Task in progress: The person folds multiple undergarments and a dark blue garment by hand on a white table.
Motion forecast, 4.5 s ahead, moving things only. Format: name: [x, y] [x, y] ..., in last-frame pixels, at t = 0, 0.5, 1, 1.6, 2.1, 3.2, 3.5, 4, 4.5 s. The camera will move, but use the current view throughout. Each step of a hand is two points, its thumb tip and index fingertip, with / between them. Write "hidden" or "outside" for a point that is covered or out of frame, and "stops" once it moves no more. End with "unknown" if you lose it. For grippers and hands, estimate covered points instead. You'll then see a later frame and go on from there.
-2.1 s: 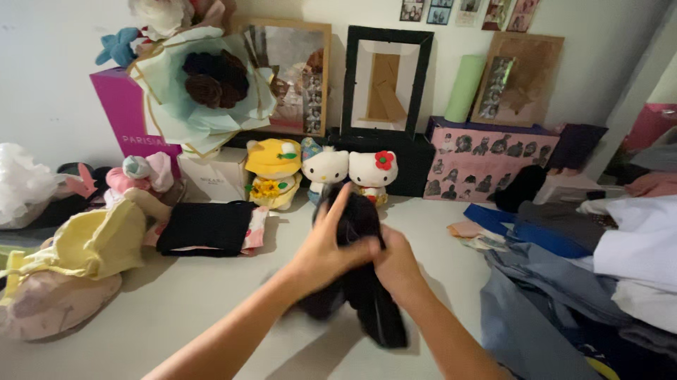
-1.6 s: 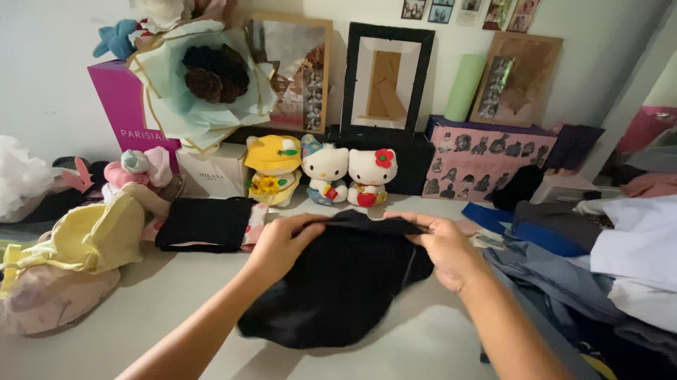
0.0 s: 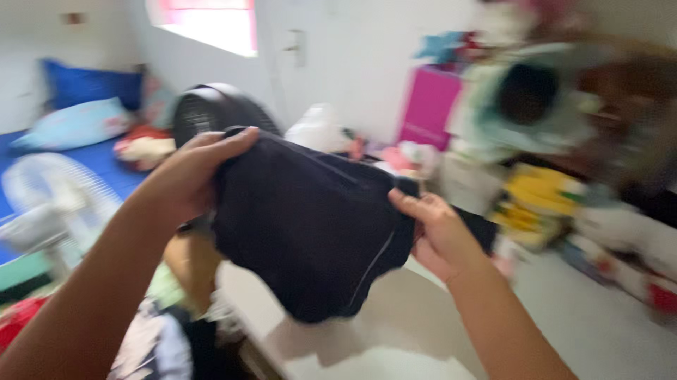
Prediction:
black underwear: [309, 224] [221, 214] [186, 178] hidden hidden hidden hidden hidden hidden
left hand: [246, 132]/[254, 144] [188, 161]/[204, 162] [131, 125]/[149, 121] [288, 202]/[286, 211] [464, 167]/[469, 165] unknown
right hand: [397, 192]/[383, 186] [276, 198]/[272, 191] [251, 175]/[255, 157] [301, 199]/[297, 191] [502, 193]/[496, 187] unknown

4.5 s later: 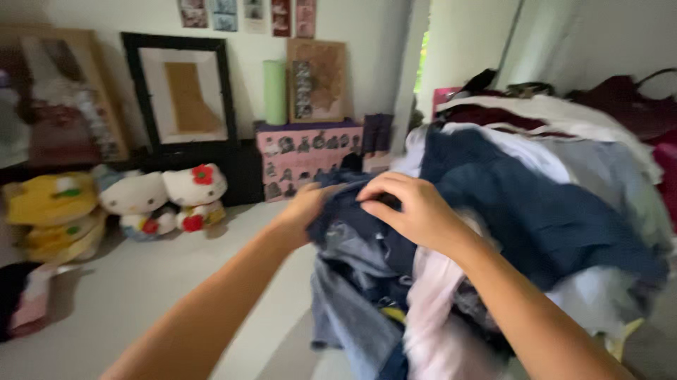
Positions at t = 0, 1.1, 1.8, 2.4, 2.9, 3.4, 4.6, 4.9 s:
dark blue strappy top: [476, 201] [248, 330] [102, 245] [101, 332] [67, 336] [121, 348] [110, 368] [115, 346]
pale pink garment: [444, 306] [293, 240] [269, 268] stops
left hand: [338, 182]/[342, 191] [153, 348]/[154, 343] outside outside/[63, 379] outside/[55, 370] outside outside outside/[3, 379]
right hand: [366, 213]/[361, 203] [383, 205]/[382, 165] [241, 177]/[227, 150] [244, 346]/[250, 332] [222, 362]/[208, 367] [250, 330]/[258, 310] [259, 320]/[268, 309] [262, 274]/[261, 268]

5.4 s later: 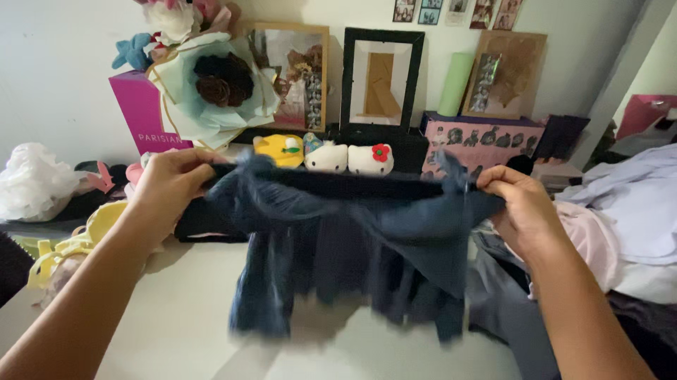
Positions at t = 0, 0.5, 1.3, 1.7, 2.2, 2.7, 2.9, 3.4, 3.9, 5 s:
dark blue strappy top: [349, 232] [348, 246] [338, 283] [348, 263] [358, 224] [328, 273] [348, 266] [388, 254] [344, 255] [344, 282]
left hand: [208, 172]/[223, 167] [223, 213]/[234, 185] [252, 209]/[263, 218] [266, 213]/[260, 195] [236, 196]/[246, 179] [355, 202]/[371, 198] [360, 199]/[372, 193] [355, 265]/[341, 251] [317, 226]/[330, 186] [318, 260]/[311, 250]
right hand: [486, 186]/[484, 182] [496, 196]/[488, 184] [446, 207]/[432, 214] [448, 219]/[443, 210] [493, 191]/[487, 188] [371, 225]/[378, 196] [369, 226]/[390, 200] [404, 194]/[422, 175] [395, 223]/[400, 209] [363, 272]/[374, 240]

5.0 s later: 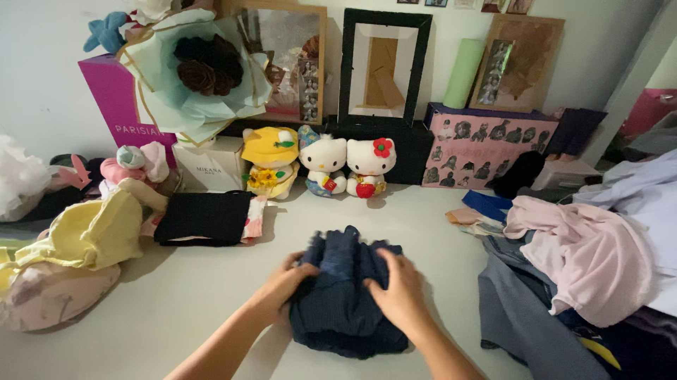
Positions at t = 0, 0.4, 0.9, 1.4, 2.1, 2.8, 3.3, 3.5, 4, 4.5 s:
dark blue strappy top: [344, 293] [344, 295] [284, 318] [210, 317] [195, 328] [53, 378] outside outside outside outside
yellow bra: [87, 234] [87, 234] [87, 234] [96, 225] [72, 242] [87, 233] [68, 230] [46, 238] stops
pale pink patterned bra: [58, 298] [58, 298] [58, 298] [19, 298] [82, 290] [22, 285] [29, 287] [32, 287] [40, 289] [40, 289]
left hand: [315, 270]/[308, 256] [314, 263]/[305, 246] [256, 295]/[261, 278] [134, 216]/[92, 217] [67, 247]/[14, 234] [107, 241]/[65, 209] [88, 248]/[60, 210] [48, 266]/[3, 226] [34, 350]/[42, 314] outside/[1, 331]
right hand: [365, 283]/[377, 247] [378, 276]/[392, 251] [297, 308]/[320, 259] [245, 317]/[266, 263] [238, 323]/[249, 263] [105, 375]/[111, 323] outside/[71, 326] outside/[51, 331] outside/[26, 346] outside/[41, 347]

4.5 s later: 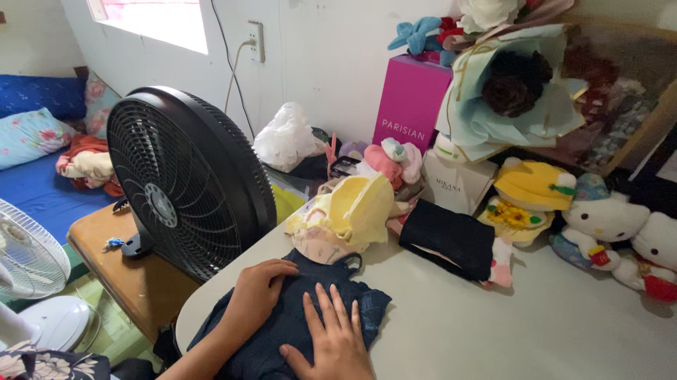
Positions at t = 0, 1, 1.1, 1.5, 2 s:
dark blue strappy top: [291, 317] [290, 314] [286, 312] [274, 314] [350, 306]
left hand: [283, 276]/[295, 268] [270, 291]/[281, 263] [265, 287]/[275, 264] [265, 275]/[273, 246] [618, 344]/[625, 293]
right hand: [284, 350]/[310, 295] [261, 367]/[287, 310] [258, 367]/[284, 313] [263, 361]/[284, 307] outside

